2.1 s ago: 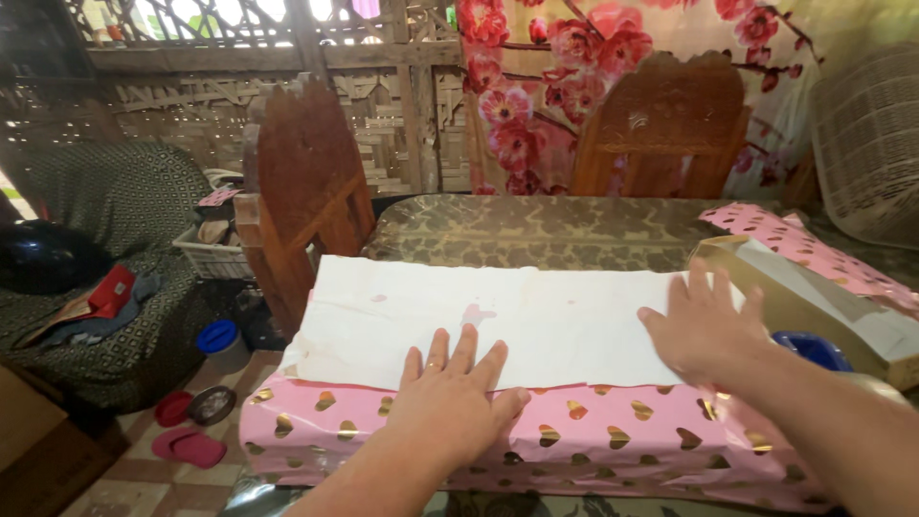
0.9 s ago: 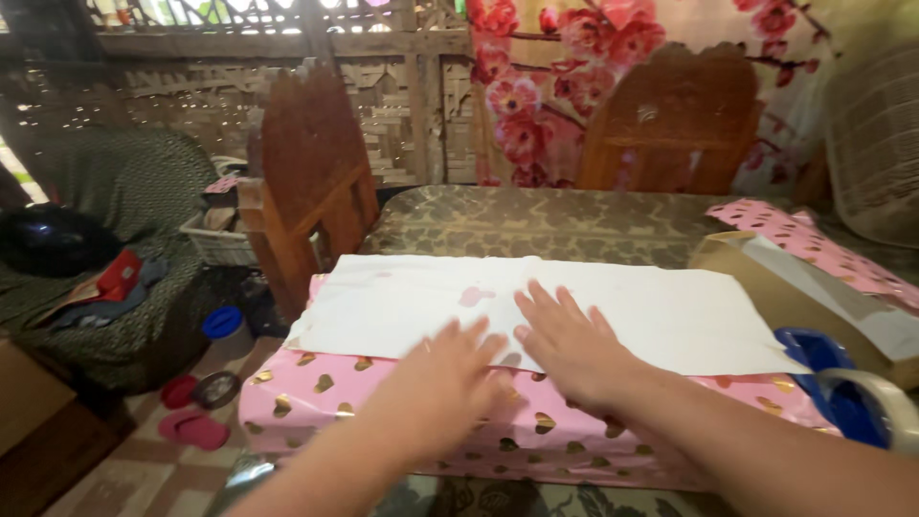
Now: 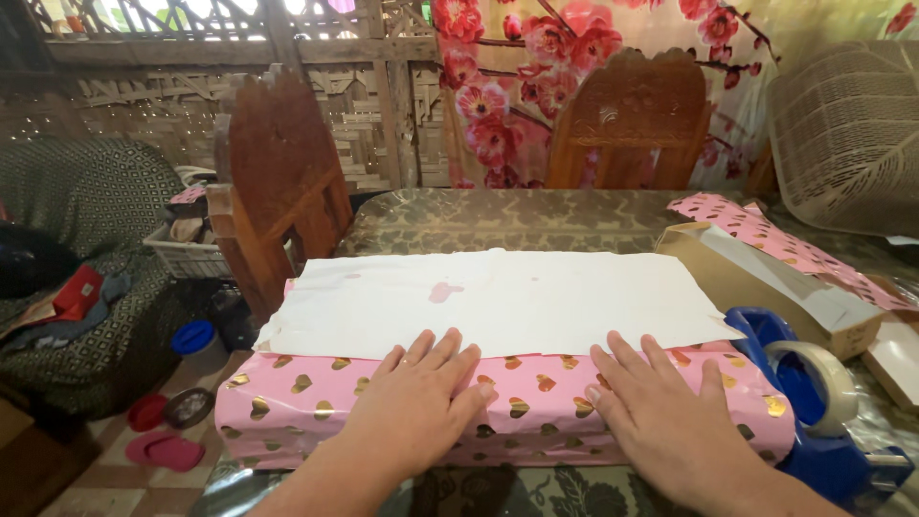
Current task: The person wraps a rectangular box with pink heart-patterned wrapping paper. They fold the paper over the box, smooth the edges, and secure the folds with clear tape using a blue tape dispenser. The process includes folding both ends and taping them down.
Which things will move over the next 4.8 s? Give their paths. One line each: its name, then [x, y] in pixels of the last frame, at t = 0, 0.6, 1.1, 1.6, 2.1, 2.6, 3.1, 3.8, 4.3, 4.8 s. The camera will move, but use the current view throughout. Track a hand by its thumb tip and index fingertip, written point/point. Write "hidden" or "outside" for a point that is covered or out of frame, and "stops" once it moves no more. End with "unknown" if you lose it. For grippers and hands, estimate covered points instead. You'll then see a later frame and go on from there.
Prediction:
box in pink heart-patterned wrapping paper: [498, 355] [466, 358] [471, 359] [471, 364] [471, 367] [480, 345] stops
blue tape dispenser: [798, 402] [798, 402] [798, 402] [798, 402] [798, 402] [798, 402] [816, 418] [812, 419] stops
roll of clear tape: [811, 386] [811, 386] [811, 386] [789, 386] [817, 395] [842, 396] [884, 393] [860, 387] [851, 379] [848, 390]
left hand: [483, 395]/[472, 352] [481, 395]/[468, 347] [476, 392]/[464, 344] [474, 396]/[463, 349] [483, 399]/[468, 344] [778, 444]/[776, 412] [860, 447]/[868, 435] [858, 448]/[824, 444] [846, 440]/[828, 431] [838, 445]/[818, 444]
right hand: [602, 401]/[604, 351] [644, 379]/[646, 353] [841, 403]/[843, 439] [848, 425]/[847, 432] [872, 430]/[859, 431] [886, 447]/[884, 459] [896, 458]/[887, 469] [916, 462]/outside [872, 479]/[867, 487] [865, 485]/[872, 512]

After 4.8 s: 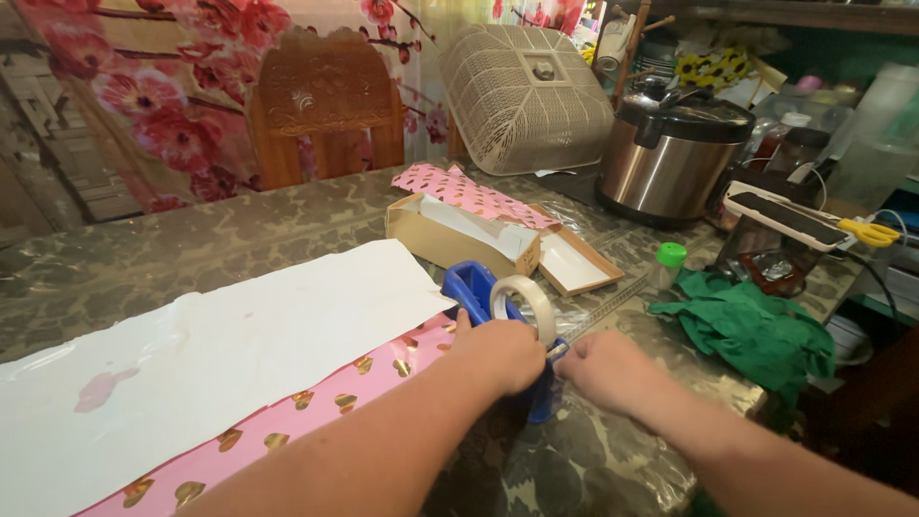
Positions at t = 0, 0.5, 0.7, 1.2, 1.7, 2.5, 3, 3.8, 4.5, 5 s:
blue tape dispenser: [510, 337] [505, 336] [513, 338] [516, 338] [518, 348] [516, 350] [514, 348] [471, 276] stops
roll of clear tape: [523, 310] [527, 304] [518, 299] [517, 305] [509, 308] [497, 302] [490, 299] [484, 306] stops
strip of clear tape: hidden hidden hidden hidden hidden hidden [557, 359] [484, 315] [189, 437] [63, 451]
left hand: [534, 349]/[527, 351] [553, 334]/[540, 333] [552, 342]/[529, 337] [549, 330]/[522, 335] [505, 300]/[508, 282] [554, 343]/[553, 340] [549, 347]/[543, 343] [471, 310]/[463, 324] [126, 452]/[140, 455] outside/[30, 462]
right hand: [557, 367]/[565, 384] [576, 309]/[572, 317] [577, 296]/[575, 305] [610, 238]/[605, 255] [574, 358]/[573, 372] [572, 358]/[567, 372] [563, 369]/[570, 384] [491, 328]/[482, 338] [215, 431]/[206, 420] [140, 426]/[155, 421]

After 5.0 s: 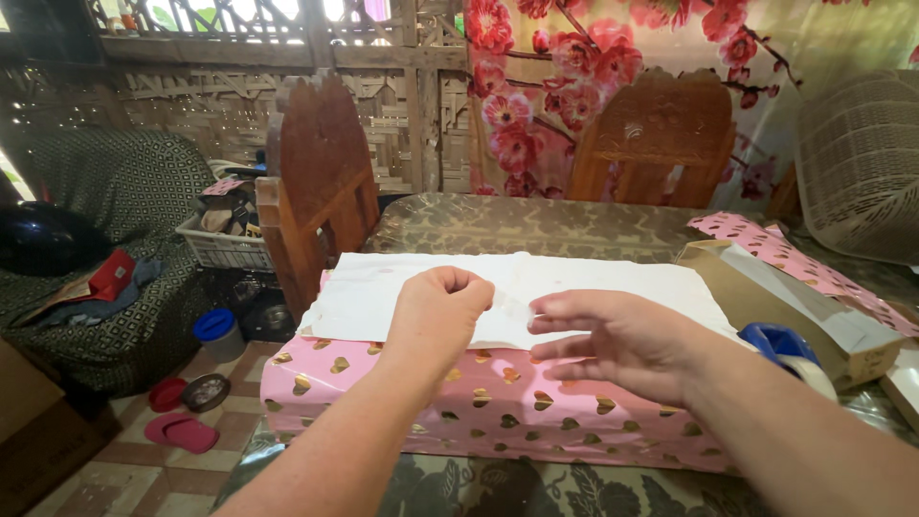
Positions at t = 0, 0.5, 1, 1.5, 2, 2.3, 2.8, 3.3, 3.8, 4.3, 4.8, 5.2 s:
box in pink heart-patterned wrapping paper: [510, 355] [510, 355] [510, 355] [510, 355] [510, 355] [510, 355] [510, 355] [510, 355] [489, 344] [508, 346] [530, 345] [585, 336]
blue tape dispenser: [778, 348] [778, 348] [778, 348] [778, 348] [778, 348] [778, 348] [778, 348] [778, 348] [778, 348] [778, 348] [778, 348] [791, 430]
roll of clear tape: [807, 381] [807, 381] [807, 381] [807, 381] [807, 381] [807, 381] [807, 381] [807, 381] [807, 381] [807, 381] [807, 381] [841, 367]
strip of clear tape: [505, 304] [524, 313] [428, 311] [376, 319] [392, 314] [397, 327] [392, 330] [390, 336] hidden hidden hidden hidden
left hand: [486, 292]/[488, 303] [503, 302]/[495, 313] [402, 306]/[392, 317] [354, 315]/[339, 329] [360, 308]/[355, 312] [365, 320]/[362, 321] [367, 327]/[358, 327] [340, 314]/[346, 318] [410, 381]/[400, 330] [443, 382]/[420, 330] [628, 384]/[602, 343] [703, 404]/[681, 355]
right hand: [548, 310]/[540, 315] [545, 319]/[546, 321] [454, 313]/[461, 305] [400, 319]/[406, 309] [415, 311]/[421, 307] [422, 326]/[426, 324] [416, 332]/[428, 320] [434, 333]/[443, 327] [443, 378]/[459, 338] [604, 389]/[618, 354] [642, 389]/[641, 343] [816, 371]/[813, 344]

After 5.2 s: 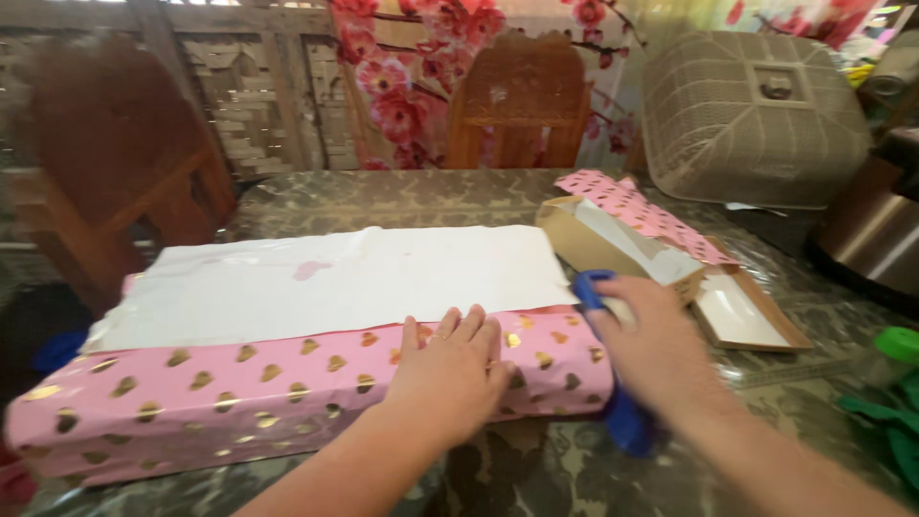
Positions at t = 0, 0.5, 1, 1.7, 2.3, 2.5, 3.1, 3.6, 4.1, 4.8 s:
blue tape dispenser: [615, 371] [648, 361] [659, 358] [674, 355] [672, 345] [670, 350] [665, 352] [663, 359] [479, 307] [479, 307]
roll of clear tape: [617, 316] [614, 339] [614, 339] [624, 345] [624, 342] [625, 344] [624, 344] [624, 344] hidden hidden
strip of clear tape: hidden hidden hidden hidden hidden hidden [670, 413] [673, 432] [639, 364] [343, 333]
left hand: [505, 372]/[492, 326] [604, 437]/[615, 378] [604, 441]/[629, 379] [626, 379]/[631, 307] [621, 372]/[628, 306] [627, 375]/[626, 301] [629, 381]/[622, 296] [626, 381]/[618, 296] [623, 358]/[614, 321] [329, 327]/[318, 303]
right hand: [598, 323]/[602, 297] [644, 361]/[642, 390] [653, 376]/[649, 387] [659, 369]/[655, 380] [669, 368]/[680, 386] [684, 395]/[698, 414] [675, 427]/[684, 447] [689, 437]/[699, 449] [648, 363]/[650, 372] [350, 334]/[355, 320]

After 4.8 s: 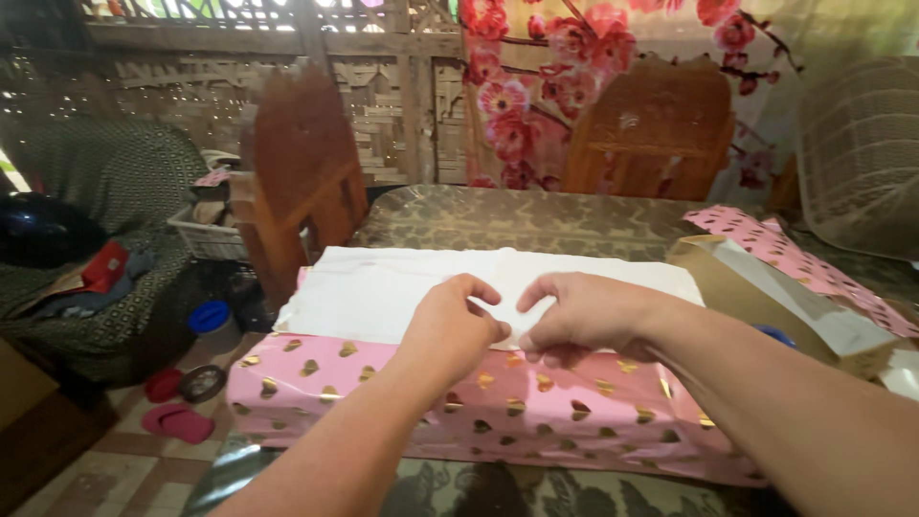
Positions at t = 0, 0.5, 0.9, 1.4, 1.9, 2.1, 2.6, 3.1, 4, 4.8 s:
blue tape dispenser: [775, 337] [775, 337] [775, 337] [775, 337] [775, 337] [775, 337] [775, 337] [775, 337] [865, 435] [866, 432]
strip of clear tape: [517, 339] [467, 343] [464, 345] [467, 353] [482, 357] [486, 350] [491, 356] hidden hidden hidden
left hand: [504, 331]/[492, 307] [445, 328]/[442, 319] [440, 329]/[441, 324] [443, 330]/[438, 324] [450, 333]/[444, 332] [480, 362]/[458, 343] [495, 386]/[438, 336] [627, 406]/[586, 342] [768, 515]/[766, 452] [770, 511]/[772, 448]
right hand: [527, 341]/[524, 329] [479, 342]/[490, 327] [473, 347]/[486, 336] [480, 357]/[505, 360] [506, 359]/[518, 359] [501, 349]/[514, 344] [508, 356]/[515, 343] [771, 372]/[774, 374] [808, 432]/[801, 450] [803, 443]/[803, 452]

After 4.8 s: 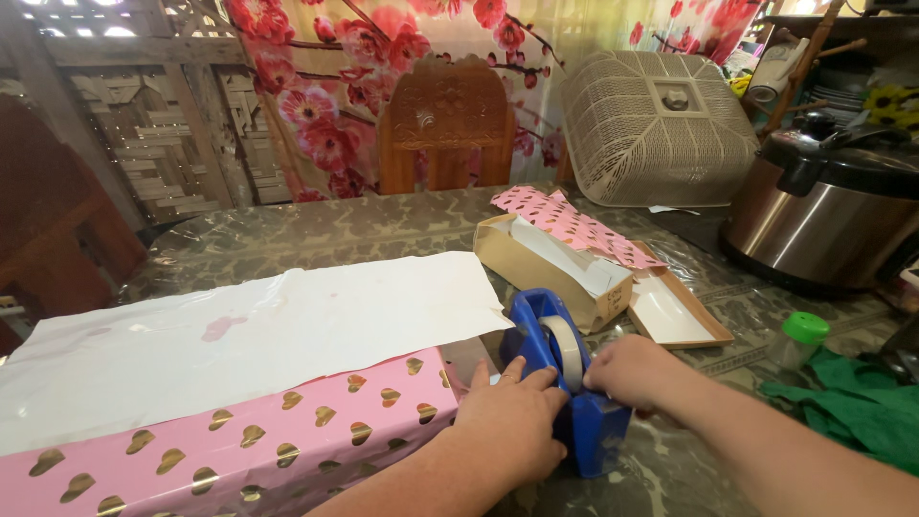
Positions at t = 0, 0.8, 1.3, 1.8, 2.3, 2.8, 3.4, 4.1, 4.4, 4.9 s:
strip of clear tape: hidden hidden hidden hidden hidden hidden hidden [607, 419] [643, 464] [633, 316]
left hand: [558, 458]/[558, 397] [570, 430]/[555, 387] [580, 386]/[563, 374] [581, 393]/[561, 382] [589, 384]/[557, 376] [600, 391]/[565, 378] [590, 380]/[560, 380] [585, 389]/[555, 377] [585, 391]/[557, 378] [534, 374]/[524, 342]
right hand: [586, 381]/[589, 387] [587, 370]/[593, 378] [581, 374]/[593, 380] [597, 366]/[606, 370] [599, 379]/[600, 378] [632, 416]/[633, 413] [617, 426]/[624, 429] [605, 425]/[617, 441] [637, 454]/[644, 465] [633, 328]/[631, 335]

